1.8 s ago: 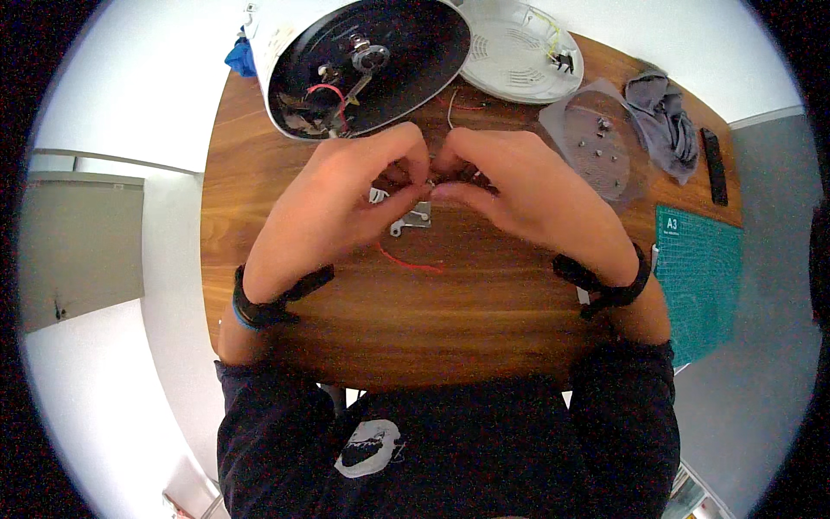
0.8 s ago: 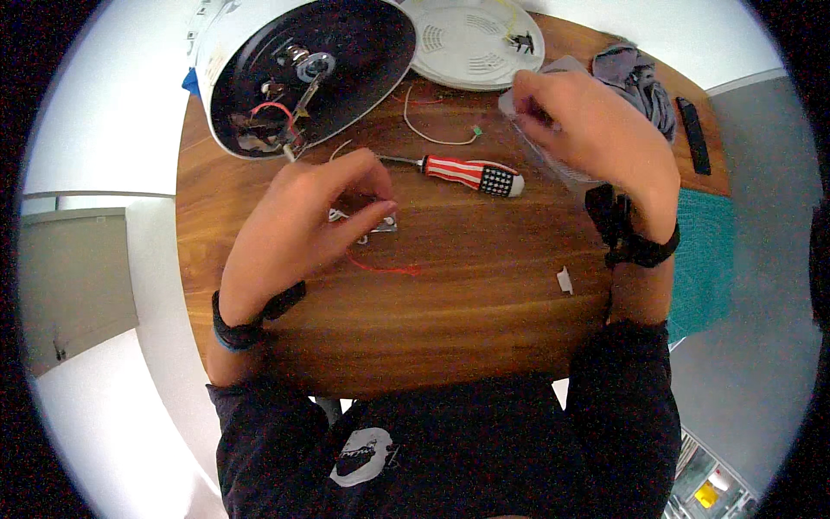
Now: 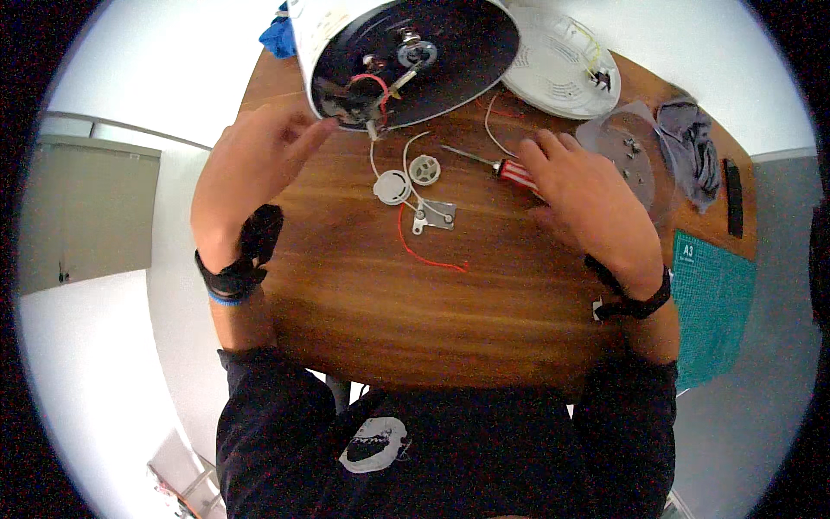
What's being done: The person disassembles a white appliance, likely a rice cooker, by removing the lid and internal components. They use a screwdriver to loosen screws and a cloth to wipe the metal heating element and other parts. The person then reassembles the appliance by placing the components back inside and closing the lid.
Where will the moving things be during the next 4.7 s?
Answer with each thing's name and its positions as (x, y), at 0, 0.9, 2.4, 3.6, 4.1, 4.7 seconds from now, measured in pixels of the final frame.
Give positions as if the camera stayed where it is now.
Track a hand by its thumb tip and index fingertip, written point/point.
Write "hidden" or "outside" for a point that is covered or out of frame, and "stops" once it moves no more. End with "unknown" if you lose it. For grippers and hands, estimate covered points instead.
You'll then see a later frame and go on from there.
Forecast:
white rice cooker body: (405, 54) (432, 51) (440, 48) (468, 64) (482, 75) (477, 77)
stars-and-stripes screwdriver: (515, 171) (502, 116) (496, 101) (504, 89) (503, 106) (496, 129)
metal switch lever with red wire: (389, 93) (382, 79) (367, 49) (393, 62) (411, 70) (404, 74)
left hand: (325, 129)/(304, 133) (332, 50)/(325, 50) (343, 55)/outside (376, 84)/(358, 23) (379, 95)/(364, 36) (380, 89)/(359, 27)
right hand: (539, 192)/(531, 149) (531, 136)/(517, 99) (538, 121)/(509, 83) (590, 111)/(533, 73) (587, 120)/(535, 87) (577, 150)/(528, 108)

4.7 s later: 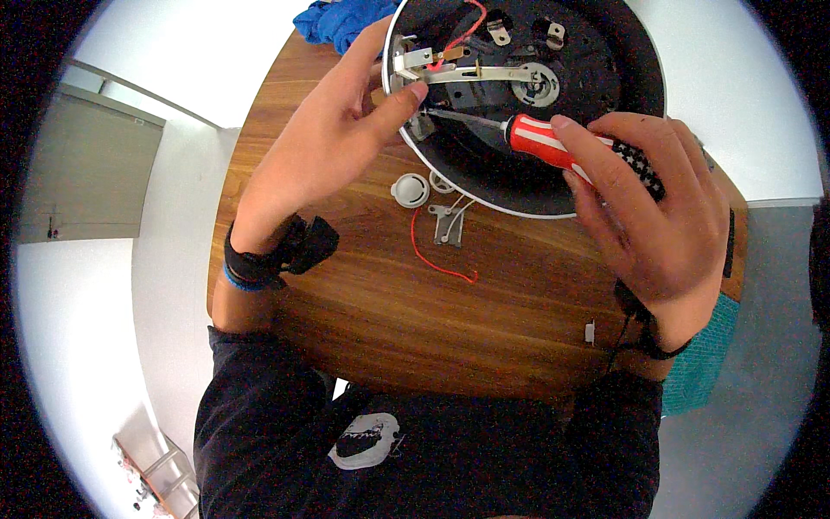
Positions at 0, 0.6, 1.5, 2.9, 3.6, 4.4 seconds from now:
white rice cooker body: (525, 91) (527, 90) (525, 84) (489, 51) stops
stars-and-stripes screwdriver: (545, 140) (554, 116) (556, 87) (523, 76) (516, 85) (515, 86)
metal switch lever with red wire: (456, 74) (460, 70) (453, 54) (426, 36) stops
left hand: (423, 85)/(411, 21) (417, 79)/(403, 17) (404, 61)/(395, 6) (384, 53)/outside (384, 54)/(360, 2) (383, 53)/(359, 4)
right hand: (601, 173)/(568, 128) (610, 147)/(599, 82) (591, 124)/(605, 71) (573, 97)/(598, 44) (568, 125)/(547, 85) (576, 114)/(552, 68)

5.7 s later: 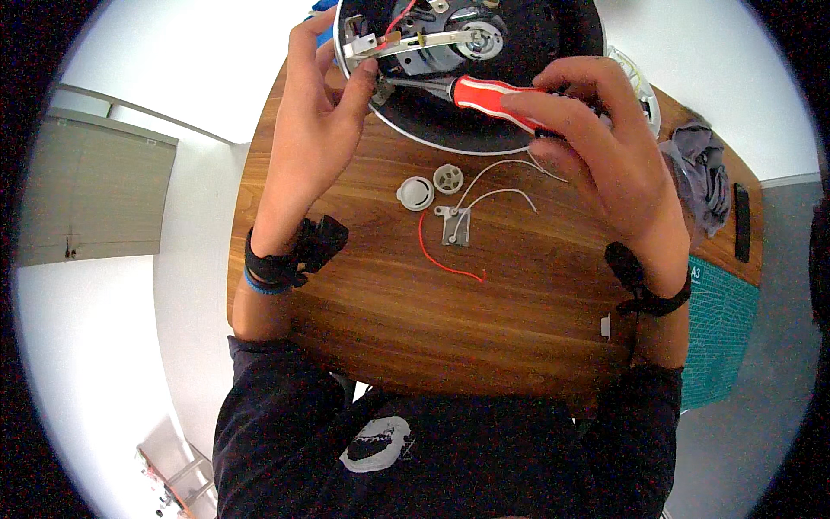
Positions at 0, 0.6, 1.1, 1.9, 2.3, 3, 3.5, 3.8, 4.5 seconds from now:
stars-and-stripes screwdriver: (493, 100) (493, 103) (494, 104) (506, 104) (519, 120) (474, 218) (494, 229) (486, 227) (494, 226)
metal switch lever with red wire: (406, 44) (409, 44) (407, 43) (407, 41) (408, 38) (399, 35) (407, 37) (411, 36) (423, 40)
small screw: hidden hidden hidden (391, 82) (397, 103) (396, 234) (410, 232) (409, 231) hidden
left hand: (367, 64)/(338, 17) (371, 65)/(341, 18) (370, 66)/(340, 19) (370, 63)/(339, 19) (375, 59)/(361, 7) (367, 54)/(349, 16) (370, 52)/(350, 15) (378, 52)/(360, 14) (397, 58)/(378, 11)
right hand: (544, 140)/(508, 98) (543, 145)/(510, 98) (550, 131)/(502, 100) (564, 126)/(515, 102) (588, 158)/(538, 115) (521, 222)/(476, 209) (536, 238)/(498, 205) (521, 231)/(497, 202) (420, 232)/(408, 219)

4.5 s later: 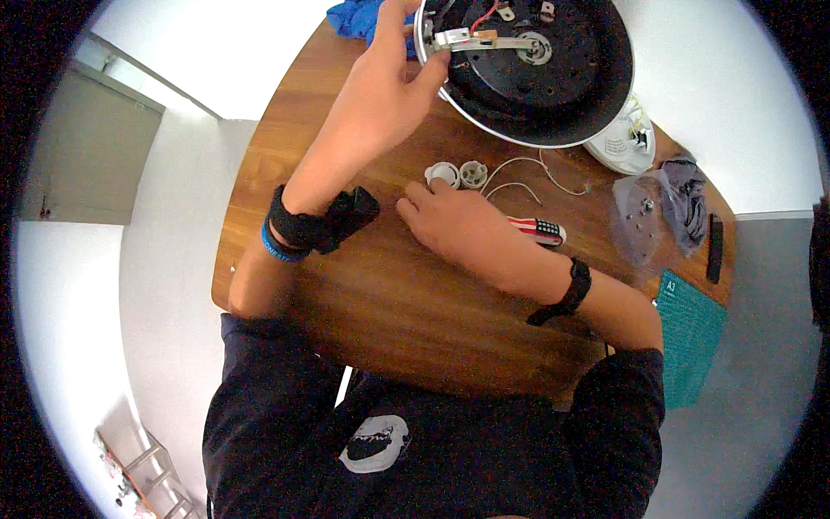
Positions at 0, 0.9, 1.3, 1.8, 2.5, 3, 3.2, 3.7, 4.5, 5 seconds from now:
white rice cooker body: (525, 54) (521, 53) (522, 56) (526, 55) (508, 49) (531, 51) (528, 50) (522, 59) (520, 65) (514, 73)
metal switch lever with red wire: (480, 42) (482, 47) (484, 53) (501, 68) (491, 95) (509, 98) (501, 109) (508, 116) stops
left hand: (452, 52)/(445, 4) (437, 58)/(417, 16) (440, 66)/(421, 22) (450, 88)/(428, 25) (449, 107)/(447, 22) (453, 117)/(477, 26) (449, 120)/(478, 27) (456, 120)/(473, 31) (454, 122)/(472, 28) (455, 120)/(477, 35)
right hand: (428, 222)/(419, 208) (612, 230)/(607, 209) (634, 205)/(640, 177) (584, 114)/(620, 67) (551, 128)/(572, 107) (521, 139)/(543, 102) (490, 136)/(518, 92) (499, 136)/(519, 96) (492, 124)/(506, 112) (497, 125)/(514, 120)

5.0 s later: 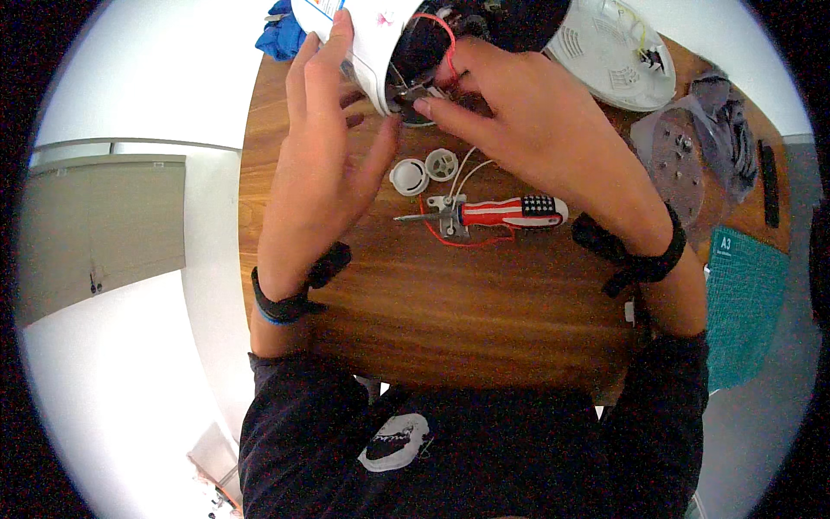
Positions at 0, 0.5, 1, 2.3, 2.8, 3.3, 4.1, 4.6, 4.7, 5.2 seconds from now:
white rice cooker body: (428, 36) (433, 41) (434, 38) (428, 31) (428, 23) (406, 32) (395, 55) stops
metal switch lever with red wire: (428, 93) (486, 107) (505, 76) (485, 75) (448, 102) stops
left hand: (389, 118)/(352, 21) (387, 115)/(346, 21) (384, 116)/(345, 18) (386, 114)/(334, 34) (363, 104)/(309, 8) (367, 86)/(311, 11) (362, 79)/outside (355, 76)/outside stops
right hand: (432, 108)/(461, 89) (502, 125)/(505, 98) (506, 78)/(504, 47) (491, 104)/(484, 71) (517, 2)/outside (489, 66)/outside (486, 63)/outside stops

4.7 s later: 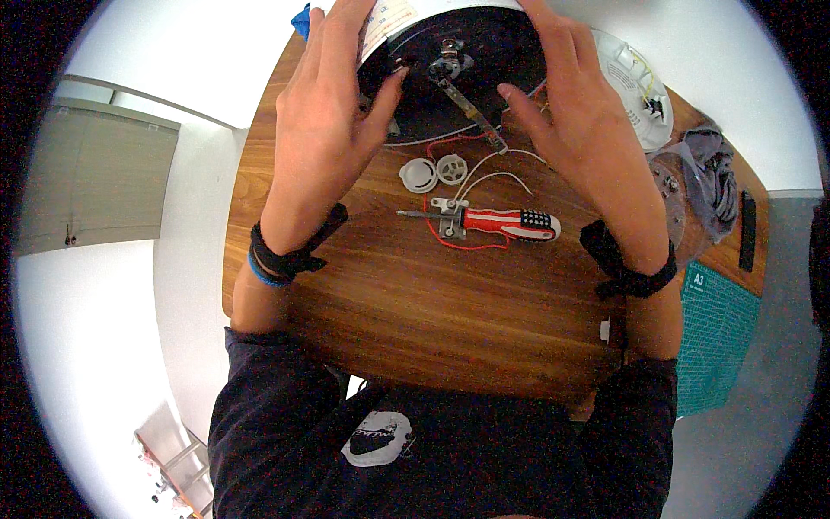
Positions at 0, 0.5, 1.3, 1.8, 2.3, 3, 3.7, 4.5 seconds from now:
white rice cooker body: (444, 58) (445, 58) (448, 57) (452, 57) (467, 56) (470, 58) (469, 58) (464, 60)
left hand: (401, 67)/outside (399, 68)/outside (406, 67)/outside (407, 80)/outside (401, 92)/outside (392, 91)/outside (383, 90)/outside (370, 55)/outside
right hand: (519, 88)/outside (519, 88)/outside (516, 89)/outside (521, 64)/outside (478, 108)/(472, 63) (453, 114)/(441, 93) (460, 115)/(438, 65) (514, 98)/(496, 52)

